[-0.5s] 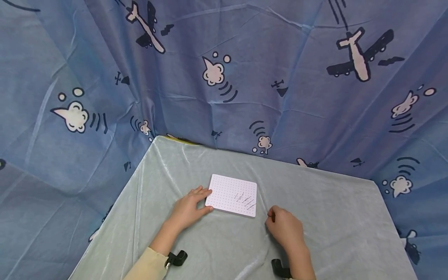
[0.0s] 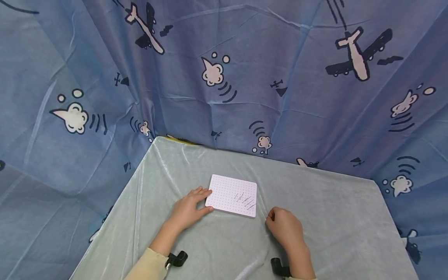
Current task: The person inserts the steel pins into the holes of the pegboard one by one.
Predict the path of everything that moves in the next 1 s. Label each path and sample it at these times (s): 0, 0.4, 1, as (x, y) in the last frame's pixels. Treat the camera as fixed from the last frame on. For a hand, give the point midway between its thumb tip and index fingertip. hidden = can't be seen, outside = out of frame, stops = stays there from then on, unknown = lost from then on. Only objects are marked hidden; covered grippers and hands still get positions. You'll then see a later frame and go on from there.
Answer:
thin steel pin: (267, 219) (269, 214) (258, 209)
right hand: (278, 220) (279, 214) (267, 209)

